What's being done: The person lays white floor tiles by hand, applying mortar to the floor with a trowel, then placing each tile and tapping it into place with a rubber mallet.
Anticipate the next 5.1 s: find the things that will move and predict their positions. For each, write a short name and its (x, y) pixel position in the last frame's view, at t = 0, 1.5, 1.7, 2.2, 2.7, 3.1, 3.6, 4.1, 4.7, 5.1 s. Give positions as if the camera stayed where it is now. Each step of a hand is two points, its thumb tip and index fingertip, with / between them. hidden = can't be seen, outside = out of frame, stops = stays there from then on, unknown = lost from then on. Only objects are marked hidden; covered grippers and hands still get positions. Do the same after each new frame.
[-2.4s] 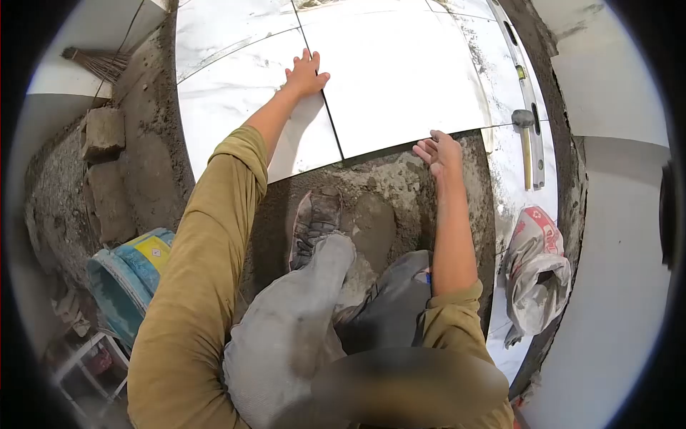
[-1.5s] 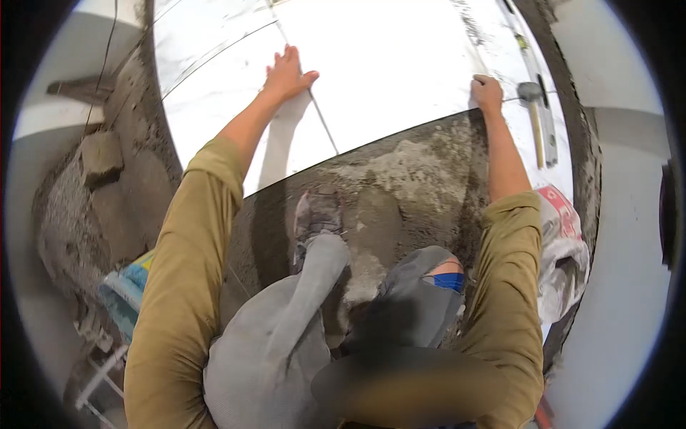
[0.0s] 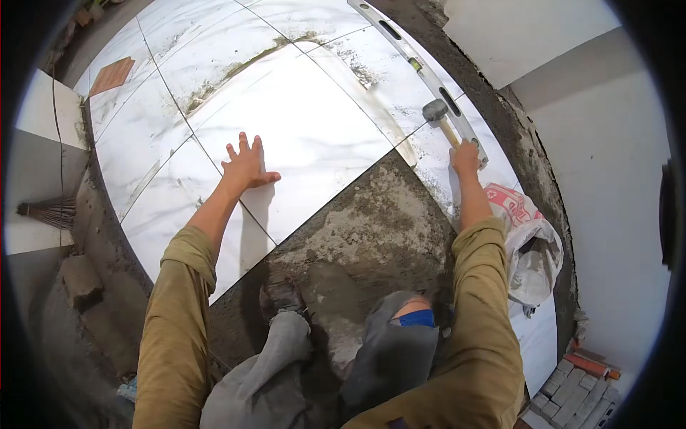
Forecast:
rubber mallet with wooden handle: (446, 127) (264, 118) (261, 122) (271, 110) (263, 100) (266, 103) (278, 87) (290, 90) (228, 126) (221, 133)
left hand: (277, 180)/(255, 139) (268, 171)/(253, 131) (268, 171)/(254, 131) (268, 172)/(254, 125) (267, 173)/(251, 127) (266, 173)/(252, 128) (267, 173)/(253, 126) (268, 174)/(253, 127) (266, 173)/(230, 145) (260, 174)/(234, 146)
right hand: (453, 149)/(462, 144) (281, 123)/(282, 131) (282, 130)/(285, 142) (286, 125)/(285, 135) (280, 115)/(278, 122) (284, 115)/(290, 111) (295, 104)/(297, 106) (304, 105)/(307, 109) (261, 138)/(265, 138) (252, 143)/(257, 146)

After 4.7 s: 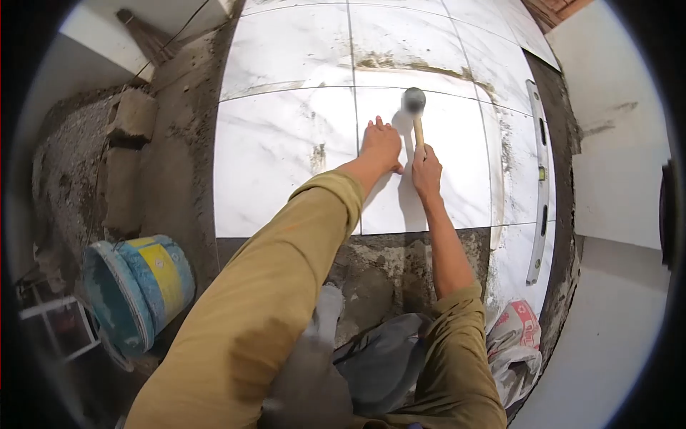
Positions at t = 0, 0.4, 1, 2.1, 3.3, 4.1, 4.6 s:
rubber mallet with wooden handle: (417, 120) (403, 118) (397, 116) (396, 114) (402, 114) (465, 144) (470, 206)
left hand: (398, 173)/(386, 126) (394, 169)/(387, 129) (391, 162)/(386, 128) (395, 171)/(385, 132) (391, 173)/(387, 136) (400, 179)/(406, 128) (402, 183)/(404, 129)
right hand: (422, 147)/(419, 147) (409, 143)/(406, 146) (407, 138)/(404, 143) (409, 135)/(405, 143) (410, 137)/(405, 142) (462, 167)/(461, 173) (461, 231)/(460, 234)

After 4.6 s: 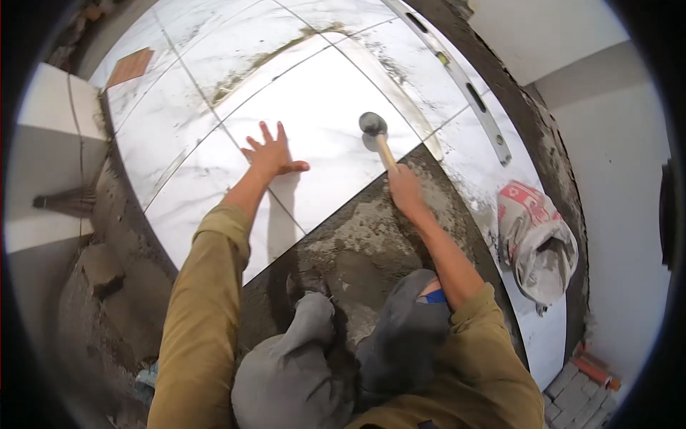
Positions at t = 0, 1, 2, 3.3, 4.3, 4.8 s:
rubber mallet with wooden handle: (381, 140) (388, 149) (387, 148) (351, 172) (324, 170) (321, 172)
left hand: (305, 169)/(276, 125) (318, 193)/(294, 143) (317, 193)/(296, 143) (292, 198)/(265, 157) (289, 206)/(263, 173) (289, 209)/(262, 174)
right hand: (387, 170)/(392, 171) (397, 179)/(401, 184) (397, 175)/(402, 184) (368, 193)/(378, 203) (345, 192)/(351, 203) (342, 192)/(346, 202)

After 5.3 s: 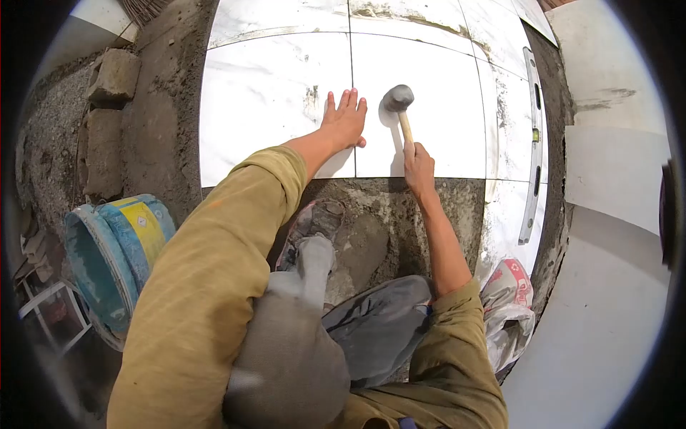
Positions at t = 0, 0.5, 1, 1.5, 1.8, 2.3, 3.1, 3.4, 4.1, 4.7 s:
rubber mallet with wooden handle: (403, 116) (402, 114) (420, 137) (431, 154) (432, 151) (425, 142) (405, 116) (415, 146) (440, 163) (398, 150)
right hand: (408, 140)/(407, 152) (407, 144)/(407, 150) (424, 167)/(423, 171) (435, 183)/(434, 186) (438, 169)/(440, 182) (437, 162)/(443, 177) (409, 141)/(407, 155) (420, 169)/(420, 181) (442, 184)/(438, 196) (406, 175)/(406, 185)

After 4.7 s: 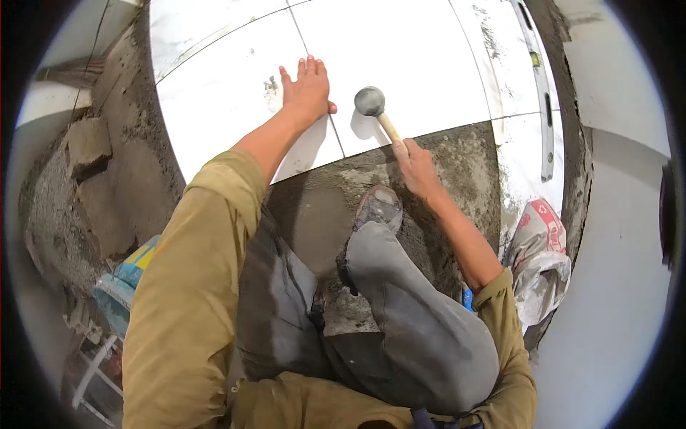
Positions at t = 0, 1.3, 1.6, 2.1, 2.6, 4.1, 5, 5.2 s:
rubber mallet with wooden handle: (381, 117) (357, 77) (342, 54) (341, 48) (339, 41) (395, 85) (369, 84) (365, 77)
left hand: (331, 109)/(317, 60) (330, 108)/(316, 61) (332, 109)/(316, 60) (332, 110)/(319, 60) (331, 110)/(317, 61) (444, 6)/outside (332, 106)/(308, 56) (331, 107)/(306, 55)
right hand: (397, 143)/(401, 152) (375, 103)/(381, 112) (359, 78)/(367, 87) (352, 78)/(360, 77) (353, 71)/(358, 70) (410, 115)/(414, 124) (385, 113)/(395, 120) (378, 104)/(386, 112)

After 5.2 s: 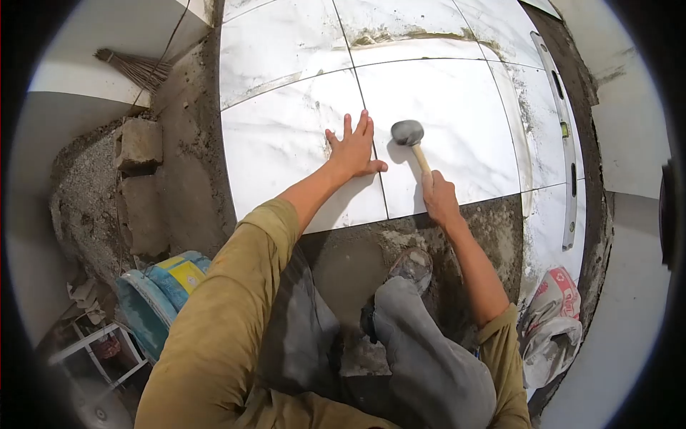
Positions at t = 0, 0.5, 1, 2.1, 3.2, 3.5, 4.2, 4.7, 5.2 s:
rubber mallet with wooden handle: (416, 148) (423, 142) (432, 159) (428, 172) (401, 118) (412, 115) (428, 162) (416, 169) (395, 127)
right hand: (425, 174)/(430, 182) (430, 169)/(432, 180) (440, 185)/(440, 197) (439, 197)/(441, 208) (413, 141)/(417, 153) (423, 142)/(423, 151) (436, 189)/(438, 196) (429, 195)/(430, 205) (409, 149)/(412, 161)

